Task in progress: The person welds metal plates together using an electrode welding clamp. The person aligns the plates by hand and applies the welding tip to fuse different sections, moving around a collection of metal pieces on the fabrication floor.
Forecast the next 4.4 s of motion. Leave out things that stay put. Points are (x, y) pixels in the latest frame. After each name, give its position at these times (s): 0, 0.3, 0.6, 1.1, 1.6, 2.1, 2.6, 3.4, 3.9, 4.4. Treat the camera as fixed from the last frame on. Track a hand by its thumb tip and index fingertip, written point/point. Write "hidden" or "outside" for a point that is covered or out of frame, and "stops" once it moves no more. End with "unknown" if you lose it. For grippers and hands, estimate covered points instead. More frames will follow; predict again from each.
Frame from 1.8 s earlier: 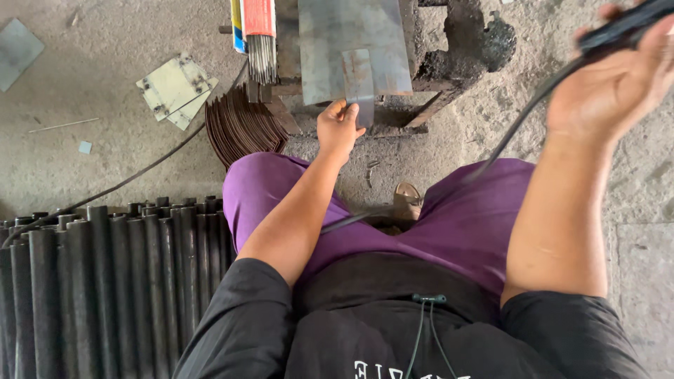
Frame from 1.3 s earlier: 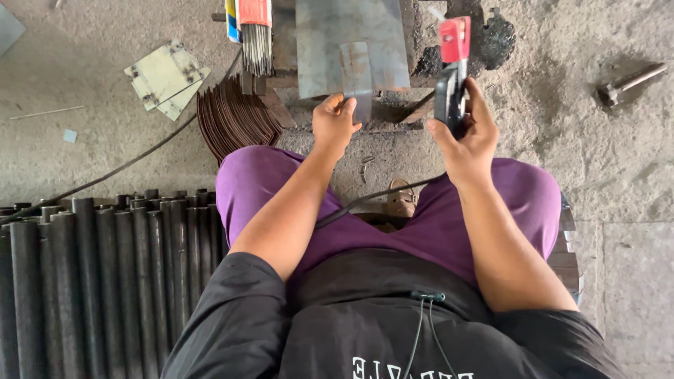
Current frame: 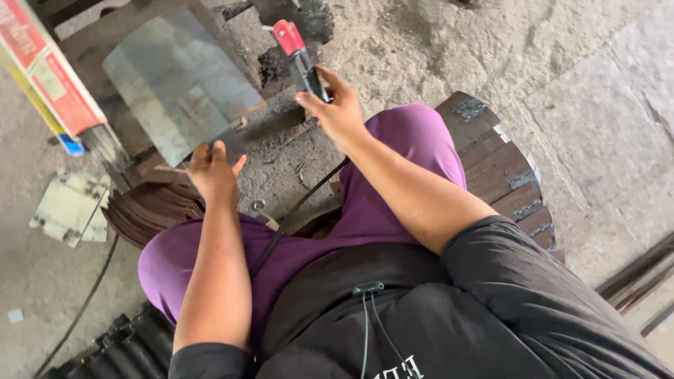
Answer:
red and black electrode welding clamp with cable: (300, 61) (297, 66) (295, 68) (298, 69) (296, 72) (293, 73) (290, 72) (276, 103) (296, 98) (351, 55)
left hand: (219, 142)/(217, 139) (216, 142)/(216, 139) (213, 143)/(214, 139) (218, 141)/(218, 139) (219, 142)/(213, 138) (214, 144)/(213, 140) (216, 143)/(214, 139) (222, 141)/(223, 142) (241, 132)/(235, 128) (249, 123)/(246, 119)
right hand: (301, 103)/(319, 71) (295, 101)/(312, 70) (293, 102)/(310, 71) (297, 102)/(313, 73) (295, 104)/(309, 74) (291, 106)/(308, 71) (285, 116)/(299, 81) (285, 141)/(290, 91) (300, 137)/(305, 86) (337, 84)/(355, 52)

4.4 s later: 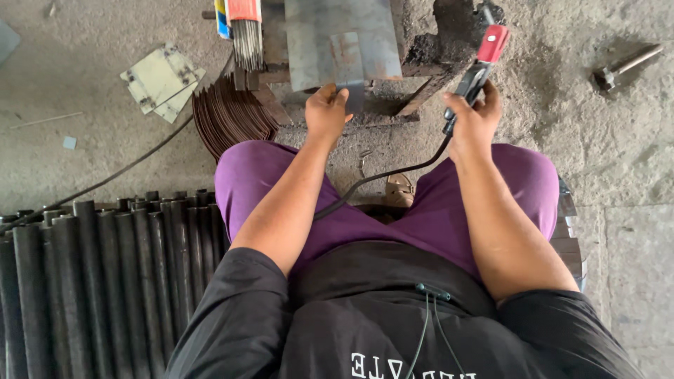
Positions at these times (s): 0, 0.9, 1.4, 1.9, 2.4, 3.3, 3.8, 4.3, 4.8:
red and black electrode welding clamp with cable: (475, 78) (478, 76) (477, 75) (474, 74) (417, 71) (403, 67) (398, 69) stops
left hand: (347, 89)/(345, 84) (350, 89)/(351, 85) (348, 90)/(348, 85) (350, 90)/(350, 84) (351, 92)/(353, 92) (351, 92)/(352, 98) (350, 93)/(351, 96) (351, 93)/(353, 98) (350, 93)/(349, 104)
right hand: (447, 96)/(480, 77) (452, 97)/(478, 76) (450, 96)/(478, 76) (449, 96)/(477, 74) (404, 109)/(431, 67) (392, 106)/(419, 66) (389, 105)/(413, 69) stops

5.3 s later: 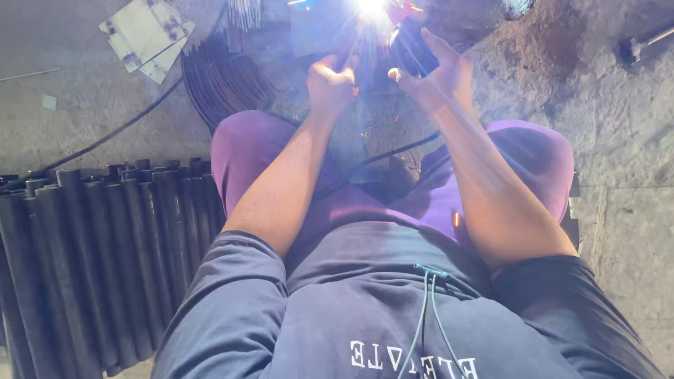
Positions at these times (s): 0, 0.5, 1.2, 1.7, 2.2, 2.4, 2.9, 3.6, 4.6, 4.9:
red and black electrode welding clamp with cable: (412, 40) (412, 41) (409, 42) (455, 39) (457, 37) (419, 49) (338, 96) (337, 87) (341, 85) (357, 80)
left hand: (356, 56)/(352, 70) (354, 55)/(351, 64) (355, 57)/(356, 61) (356, 53)/(355, 62) (354, 71)/(351, 82) (351, 80)/(345, 89) (344, 107)/(343, 100) (348, 103)/(344, 106) (343, 100)/(337, 101) (350, 96)/(344, 105)
right hand: (392, 74)/(426, 29) (393, 75)/(427, 31) (393, 78)/(426, 31) (456, 32)/(452, 34) (439, 42)/(442, 29) (403, 76)/(403, 52) (340, 128)/(343, 83) (335, 116)/(326, 90) (338, 111)/(331, 86) (367, 93)/(361, 68)

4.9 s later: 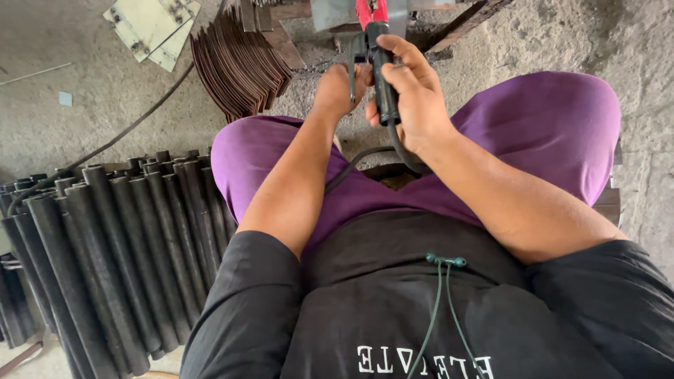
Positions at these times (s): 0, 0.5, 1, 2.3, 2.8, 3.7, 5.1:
red and black electrode welding clamp with cable: (379, 53) (392, 42) (400, 40) (409, 35) (429, 43) (378, 47) (367, 54)
left hand: (367, 71)/(361, 81) (378, 57)/(372, 71) (378, 53)/(382, 59) (392, 49)/(386, 73) (403, 62)/(391, 79) (388, 107)/(373, 107) (372, 111)/(359, 111)
right hand: (390, 67)/(382, 39) (408, 50)/(398, 24) (418, 47)/(406, 36) (419, 58)/(423, 47) (445, 26)/(426, 44) (390, 81)/(403, 55) (376, 88)/(389, 58)

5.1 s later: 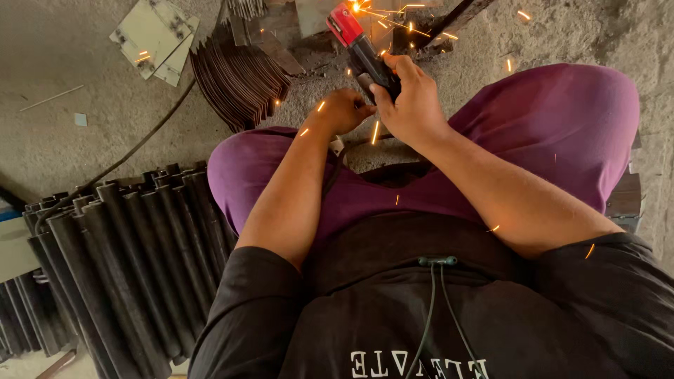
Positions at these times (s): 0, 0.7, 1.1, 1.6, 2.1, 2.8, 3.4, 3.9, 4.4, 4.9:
red and black electrode welding clamp with cable: (363, 55) (364, 56) (369, 55) (369, 54) (375, 54) (358, 63) outside outside outside outside
long grey welding electrode rod: hidden hidden hidden hidden hidden hidden hidden hidden outside (239, 31)
left hand: (374, 111)/(362, 111) (375, 110)/(362, 113) (374, 110)/(364, 111) (372, 111)/(366, 110) (375, 110)/(367, 104) (377, 105)/(366, 102) (261, 17)/(256, 29) outside/(242, 9) outside (251, 91)/(243, 96)
right hand: (375, 88)/(386, 57) (376, 88)/(385, 60) (375, 87)/(389, 56) (379, 85)/(392, 60) (378, 81)/(390, 52) (387, 89)/(393, 57) (579, 7)/outside outside outside outside

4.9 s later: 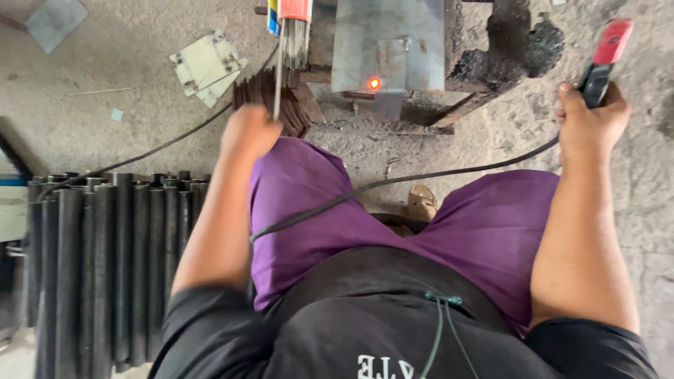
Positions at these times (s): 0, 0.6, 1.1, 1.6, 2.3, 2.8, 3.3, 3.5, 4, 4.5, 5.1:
red and black electrode welding clamp with cable: (601, 68) (536, 91) (478, 139) (484, 137) (489, 161) (532, 182) (476, 211) (499, 204) (456, 225) (558, 187) (492, 220)
long grey welding electrode rod: (279, 76) (267, 161) (371, 163) (375, 169) (391, 102) (475, 96) (425, 132) (445, 121) (408, 140) (422, 144) (442, 151)
left hand: (275, 125)/(267, 127) (256, 117)/(266, 112) (391, 160)/(387, 157) (401, 165)/(400, 160) (357, 96)/(340, 101) (400, 123)/(391, 105) (411, 208)/(411, 186) (407, 207)/(407, 185) (372, 185)/(368, 161) (390, 180)/(379, 161) (395, 204)/(386, 184)
right hand: (565, 90)/(577, 89) (506, 100)/(517, 86) (457, 152)/(473, 138) (465, 152)/(478, 141) (470, 193)/(462, 166) (481, 197)/(521, 181) (458, 222)/(493, 203) (463, 220)/(504, 204) (450, 243)/(479, 215) (491, 209)/(580, 168) (467, 235)/(504, 205)

